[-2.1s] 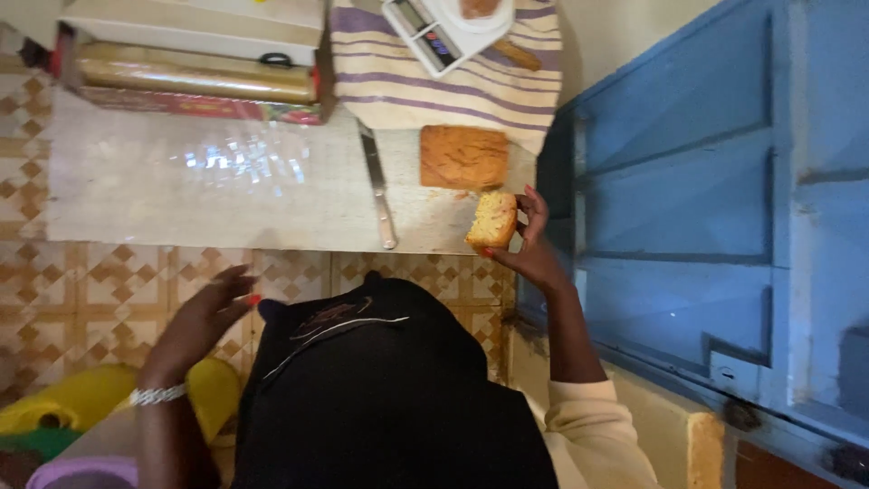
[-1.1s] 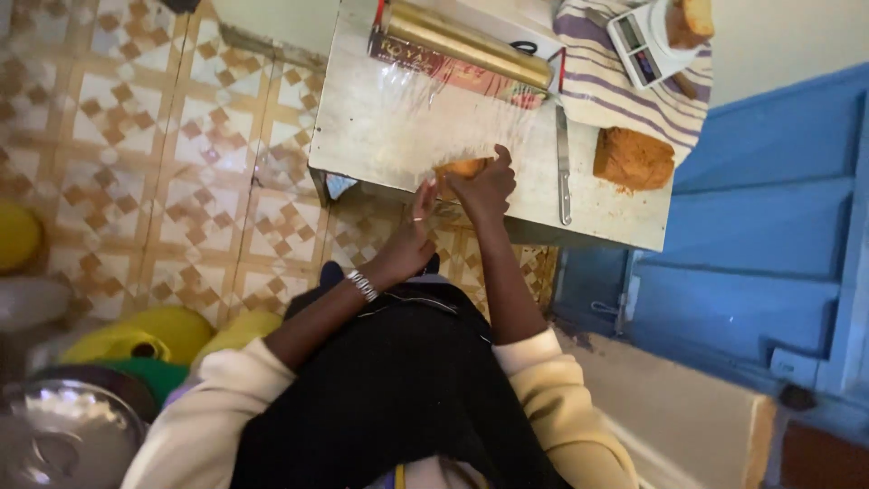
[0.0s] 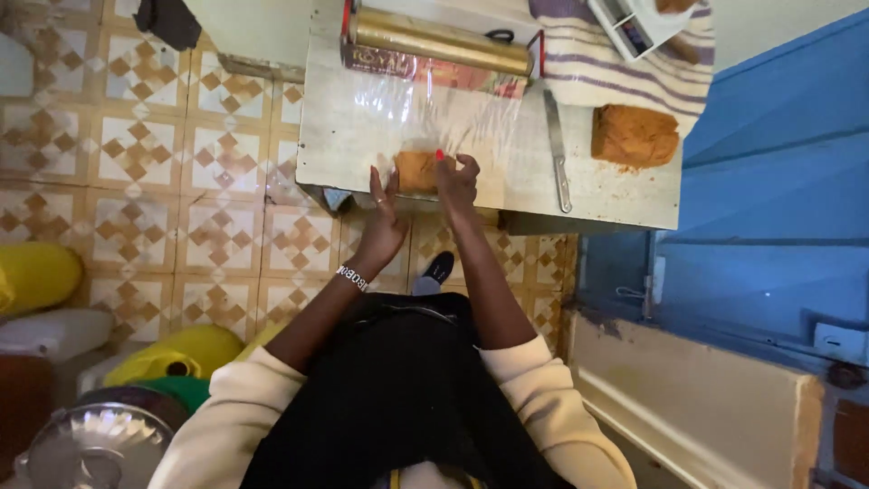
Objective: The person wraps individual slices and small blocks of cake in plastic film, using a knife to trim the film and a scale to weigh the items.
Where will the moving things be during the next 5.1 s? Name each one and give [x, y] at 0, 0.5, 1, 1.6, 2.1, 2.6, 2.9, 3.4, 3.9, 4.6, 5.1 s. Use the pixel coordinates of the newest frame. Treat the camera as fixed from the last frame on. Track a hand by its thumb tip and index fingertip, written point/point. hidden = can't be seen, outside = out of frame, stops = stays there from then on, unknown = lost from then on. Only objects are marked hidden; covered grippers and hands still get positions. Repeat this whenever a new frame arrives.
cake slice: [418, 171] [420, 178] [426, 177] [426, 176] [426, 176] [426, 176] [426, 176] [426, 168] [429, 183] [427, 194] [429, 194]
clear plastic film sheet: [432, 129] [432, 129] [432, 129] [432, 129] [425, 161] [433, 193] [436, 127] [443, 112] [448, 114] [440, 126] [441, 125]
left hand: [403, 226]/[371, 167] [408, 228]/[379, 173] [414, 226]/[386, 169] [352, 226]/[335, 194] [381, 254]/[367, 249] [365, 278]/[365, 286] [359, 151]/[368, 162] [382, 131]/[389, 122] [378, 153]/[387, 141] [367, 174]/[377, 162] [412, 177]/[389, 153]
right hand: [437, 156]/[458, 160] [446, 163]/[462, 164] [465, 169]/[470, 170] [489, 235]/[508, 212] [453, 260]/[450, 260] [491, 296]/[486, 300] [527, 175]/[506, 168] [488, 139]/[457, 132] [492, 169]/[464, 149] [493, 185]/[470, 168] [493, 181]/[468, 165]

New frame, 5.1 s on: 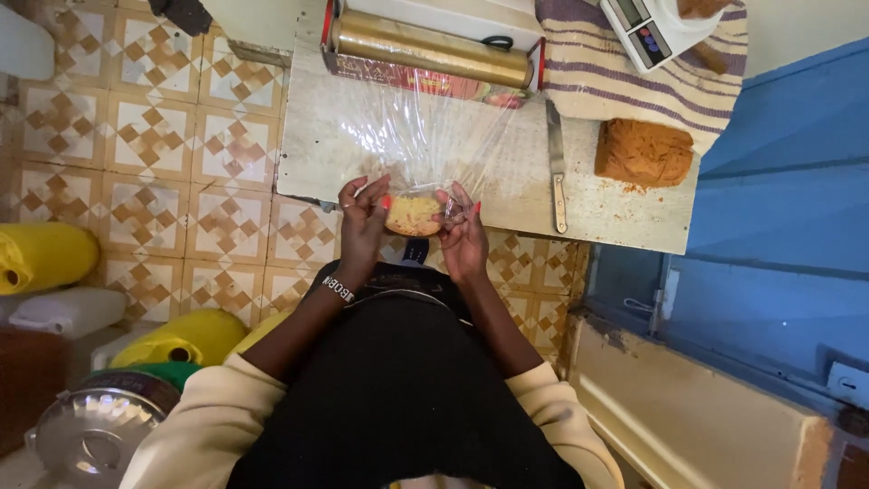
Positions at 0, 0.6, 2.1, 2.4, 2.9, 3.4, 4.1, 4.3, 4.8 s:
cake slice: [413, 215] [412, 211] [416, 207] [409, 201] [408, 203] [409, 200] [424, 203] stops
clear plastic film sheet: [421, 149] [420, 146] [418, 142] [417, 142] [414, 143] [414, 144] [417, 136] [415, 136] [416, 128]
left hand: [388, 203]/[367, 176] [362, 178]/[359, 170] [418, 241]/[409, 177] [418, 224]/[379, 163] [384, 199]/[373, 191] [376, 197]/[370, 194] [431, 227]/[438, 184] [430, 222]/[437, 182] [436, 232]/[442, 174]
right hand: [479, 205]/[457, 185] [480, 201]/[457, 182] [448, 198]/[461, 178] [437, 201]/[455, 178] [443, 197]/[454, 178] [448, 195]/[453, 182] [463, 188]/[468, 175] [497, 191]/[490, 181] [509, 188]/[520, 188]

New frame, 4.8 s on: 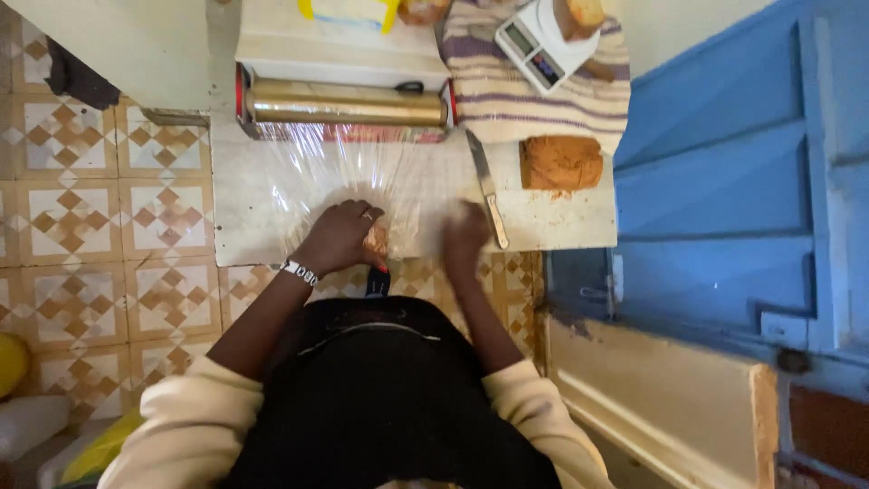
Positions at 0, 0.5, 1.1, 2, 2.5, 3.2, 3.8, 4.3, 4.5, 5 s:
cake slice: [373, 239] [370, 239] [357, 238] [357, 238] [356, 239] [332, 253] [263, 305] [216, 323] [232, 373] [383, 270]
wooden-handled knife: [486, 187] [482, 177] [373, 192] [484, 166] [484, 176] stops
clear plastic film sheet: [346, 177] [350, 182] [345, 185] [355, 189] [353, 197] [325, 229] [273, 282] [227, 305] [231, 369] [384, 267]
left hand: [386, 271]/[381, 214] [381, 257]/[370, 203] [333, 274]/[311, 239] [365, 287]/[327, 252] [373, 279]/[324, 244] [304, 288]/[275, 257] [138, 341]/[216, 258] [114, 340]/[163, 277] [172, 352]/[225, 287] [348, 247]/[389, 232]
right hand: [449, 213]/[458, 211] [489, 220]/[489, 177] [374, 202]/[370, 194] [488, 202]/[502, 168] [359, 275]/[385, 224] [364, 277]/[375, 227] [283, 348]/[326, 274] [268, 459]/[235, 434] [244, 450]/[250, 330] [370, 309]/[406, 239]

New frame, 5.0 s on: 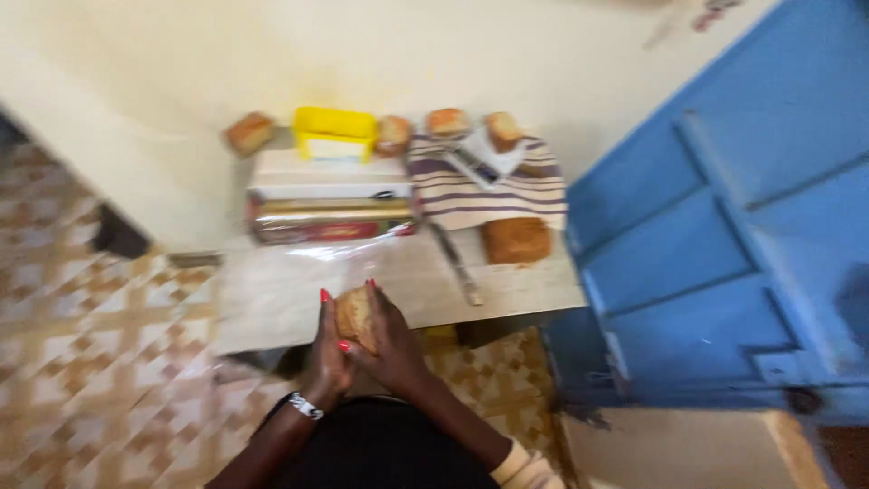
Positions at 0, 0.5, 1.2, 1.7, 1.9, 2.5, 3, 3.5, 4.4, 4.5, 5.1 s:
cake slice: [357, 316] [483, 276] [531, 178] stops
clear plastic film sheet: [357, 314] [484, 274] [531, 178] stops
left hand: [325, 297]/[362, 288] [466, 253]/[462, 250] [285, 323]/[289, 319] [291, 305]/[296, 297] [256, 312]/[259, 309] [210, 316]/[200, 305] [300, 247]/[277, 246] [270, 277]/[270, 273] [276, 261]/[273, 257] [273, 267]/[272, 263] [272, 262]/[271, 265]
right hand: [345, 348]/[373, 283] [486, 268]/[475, 261] [534, 170]/[532, 178] [544, 186]/[539, 189] [547, 190]/[547, 189] [476, 251]/[469, 244] [504, 325]/[496, 318] [403, 237]/[401, 239] [395, 236]/[385, 240] [397, 236]/[380, 245] [395, 251]/[391, 262]

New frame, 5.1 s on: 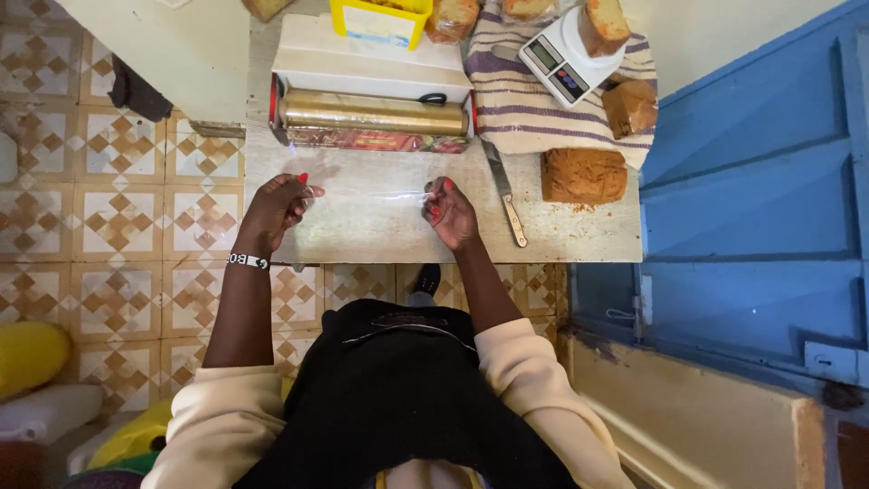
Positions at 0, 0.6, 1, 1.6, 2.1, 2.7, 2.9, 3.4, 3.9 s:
clear plastic film sheet: [373, 183] [384, 188] [386, 190] [382, 75] [389, 74] [395, 55] [405, 45] [422, 104] [397, 302]
left hand: [306, 182]/[304, 184] [313, 196]/[312, 191] [303, 193]/[303, 195] [288, 51]/[291, 70] [286, 46]/[290, 62] [268, 4]/[257, 22] outside outside/[224, 28] [309, 384]/[310, 387]
right hand: [447, 181]/[439, 193] [452, 194]/[451, 199] [470, 201]/[469, 205] [480, 74]/[487, 86] [492, 69]/[494, 81] [525, 29]/[525, 25] outside/[556, 14] [677, 53]/[666, 88] [509, 370]/[511, 373]

